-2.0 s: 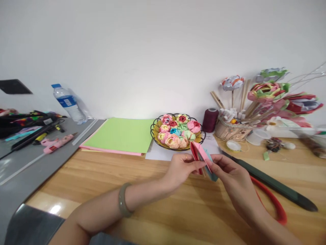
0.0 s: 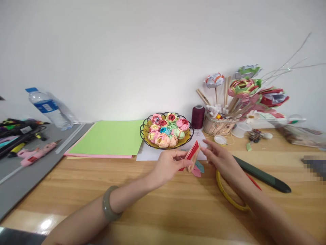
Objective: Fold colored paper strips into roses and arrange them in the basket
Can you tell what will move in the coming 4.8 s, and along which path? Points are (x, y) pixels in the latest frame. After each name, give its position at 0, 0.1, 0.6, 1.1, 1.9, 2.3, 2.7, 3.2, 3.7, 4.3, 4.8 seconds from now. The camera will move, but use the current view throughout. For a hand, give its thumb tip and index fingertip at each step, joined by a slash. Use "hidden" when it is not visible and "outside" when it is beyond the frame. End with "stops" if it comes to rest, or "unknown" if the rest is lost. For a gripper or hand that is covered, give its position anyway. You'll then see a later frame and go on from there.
red folded paper strip: (191, 154) (192, 154) (196, 161) (193, 161) (188, 164) (187, 182) stops
peach folded paper strips: (194, 159) (188, 150) stops
pink folded paper strip: hidden hidden hidden hidden hidden (177, 167) (178, 168) (176, 167) (167, 165) (165, 162) (158, 156)
peach folded paper strip: hidden hidden hidden hidden hidden hidden hidden (173, 168) (167, 165) (165, 159) (157, 153)
left hand: (196, 162)/(198, 163) (197, 163)/(200, 167) (193, 160)/(198, 167) (190, 159)/(196, 161) (181, 168)/(179, 166) (173, 166)/(171, 163) (170, 165)/(171, 161) (172, 171)/(173, 163) (165, 160)/(166, 162) (160, 153)/(162, 149) (161, 158)/(162, 152)
right hand: (199, 148)/(198, 147) (201, 147)/(196, 143) (195, 157)/(197, 164) (199, 156)/(193, 161) (196, 160)/(195, 164) (194, 173)/(194, 174) (190, 170)/(189, 173) (175, 179)/(179, 177) (168, 175)/(176, 179) (170, 174)/(169, 171) (162, 167)/(166, 177)

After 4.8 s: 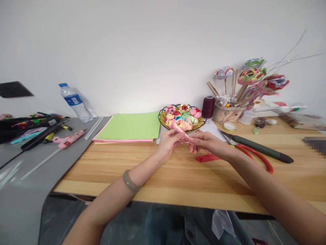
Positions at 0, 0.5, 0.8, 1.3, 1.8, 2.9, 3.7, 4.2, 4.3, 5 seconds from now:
pink folded paper strip: (183, 133) (182, 133) (182, 132) (182, 134) (184, 134) (183, 134) (183, 136) (182, 134) (183, 133) (187, 139)
peach folded paper strip: (182, 131) (188, 126) (191, 123) (197, 118) (183, 129) (182, 131) (182, 134) (181, 132) (182, 131) (186, 138)
left hand: (187, 133)/(185, 132) (181, 131)/(181, 133) (179, 128)/(178, 123) (177, 125)/(173, 124) (181, 128)/(177, 128) (188, 134)/(186, 129) (183, 130)/(183, 125) (186, 130)/(184, 125) (186, 130)/(183, 125) (191, 134)/(185, 131)
right hand: (188, 140)/(190, 150) (188, 136)/(191, 145) (189, 137)/(194, 148) (203, 125)/(199, 131) (192, 135)/(191, 136) (188, 141)/(186, 139) (202, 139)/(202, 141) (210, 136)/(211, 134) (214, 134)/(214, 132) (207, 142)/(207, 138)

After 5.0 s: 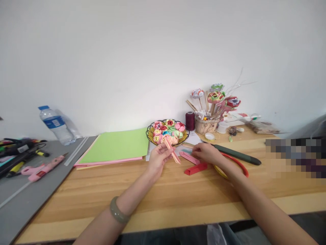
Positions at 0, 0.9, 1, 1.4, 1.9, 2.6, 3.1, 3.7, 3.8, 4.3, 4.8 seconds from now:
blue folded paper strips: (188, 151) (174, 146) (169, 145) (149, 146) (146, 148) hidden hidden (141, 160) (139, 162) (146, 161) (149, 157)
left hand: (175, 148)/(171, 144) (174, 147)/(171, 146) (174, 148)/(172, 146) (172, 147)/(170, 147) (171, 146)/(169, 147) (169, 144)/(170, 144) (169, 145)/(171, 144) (170, 144)/(174, 147) (170, 144)/(173, 147) (173, 145)/(173, 151) (179, 153)/(179, 157)
right hand: (193, 152)/(192, 149) (188, 146)/(192, 149) (186, 144)/(187, 147) (173, 148)/(169, 149) (173, 152)/(167, 150) (172, 153)/(170, 157) (178, 159)/(179, 166) (174, 163)/(176, 161) (174, 167)/(174, 151) (168, 167)/(163, 141) (172, 146)/(175, 151)

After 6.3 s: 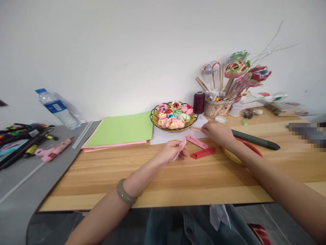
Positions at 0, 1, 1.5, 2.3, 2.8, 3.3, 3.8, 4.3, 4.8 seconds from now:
blue folded paper strips: hidden (170, 131) (169, 129) (174, 132) (170, 130) (172, 142) (171, 135) (170, 128) (177, 129)
peach folded paper strips: (198, 130) (183, 140) (182, 144) (185, 148) (182, 144) (184, 132) (169, 131) (174, 126) (181, 134)
left hand: (189, 143)/(185, 149) (183, 133)/(181, 135) (178, 129)/(178, 134) (182, 132)/(184, 138) (180, 130)/(181, 135) (172, 125)/(178, 130) (169, 125)/(175, 127) (180, 132)/(183, 127) (181, 132)/(182, 135)
right hand: (203, 129)/(203, 131) (184, 145)/(182, 151) (184, 157)/(179, 127) (182, 167)/(176, 124) (183, 141)/(181, 136) (183, 136)/(183, 142) (177, 143)/(175, 142) (181, 140)/(177, 142) (183, 138)/(182, 146)

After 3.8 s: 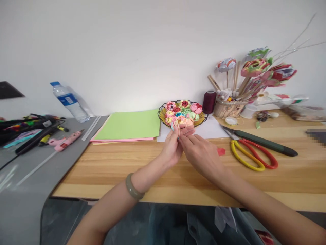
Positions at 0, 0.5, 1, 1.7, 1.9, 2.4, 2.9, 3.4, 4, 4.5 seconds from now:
red folded paper strip: (220, 152) (220, 152) (220, 152) (220, 152) (220, 152) (220, 152) (220, 152) (211, 154) (212, 150) (208, 143)
blue folded paper strips: (180, 133) (180, 126) (188, 128) hidden hidden hidden hidden hidden hidden hidden
peach folded paper strips: (178, 129) (184, 124) (192, 133) hidden hidden hidden hidden hidden hidden hidden
pink folded paper strips: hidden hidden hidden hidden hidden hidden (204, 142) (213, 153) (208, 152) (204, 142)
pink folded paper strip: hidden hidden hidden (191, 133) (191, 130) (192, 132) (187, 129) (190, 133) (194, 137) (200, 146)
left hand: (179, 123)/(185, 126) (191, 131)/(194, 126) (192, 131)/(193, 134) (195, 132)/(195, 132) (195, 133)/(198, 129) (192, 132)/(189, 129) (187, 128)/(185, 127) (192, 131)/(190, 131) (195, 135)/(194, 135) (201, 142)/(200, 141)
right hand: (186, 142)/(183, 141) (191, 140)/(185, 141) (194, 137)/(192, 145) (194, 137)/(202, 150) (196, 139)/(200, 147) (200, 131)/(198, 140) (203, 140)/(206, 144) (217, 150)/(216, 153) (214, 148)/(215, 150) (201, 139)/(199, 143)

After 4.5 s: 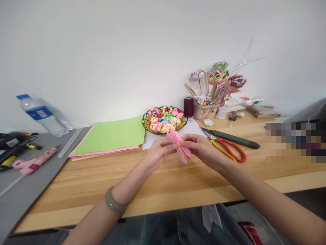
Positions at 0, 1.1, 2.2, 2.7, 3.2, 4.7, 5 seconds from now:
red folded paper strip: (182, 146) (175, 136) (170, 145) (179, 150) (178, 145) (174, 129) (182, 138)
peach folded paper strips: hidden hidden (173, 138) (183, 142) (182, 159) stops
pink folded paper strip: (178, 149) (169, 138) (167, 141) (167, 142) (169, 138) (174, 135) (172, 138)
left hand: (179, 145)/(179, 144) (170, 137)/(169, 136) (178, 142)/(176, 139) (176, 140)/(171, 140) (177, 140)/(171, 143) (180, 141)/(176, 141) (180, 142)/(178, 142)
right hand: (179, 143)/(179, 146) (181, 138)/(175, 140) (175, 149)/(173, 149) (184, 150)/(186, 150) (185, 148)/(186, 148) (185, 141)/(182, 143) (181, 146)/(176, 146)

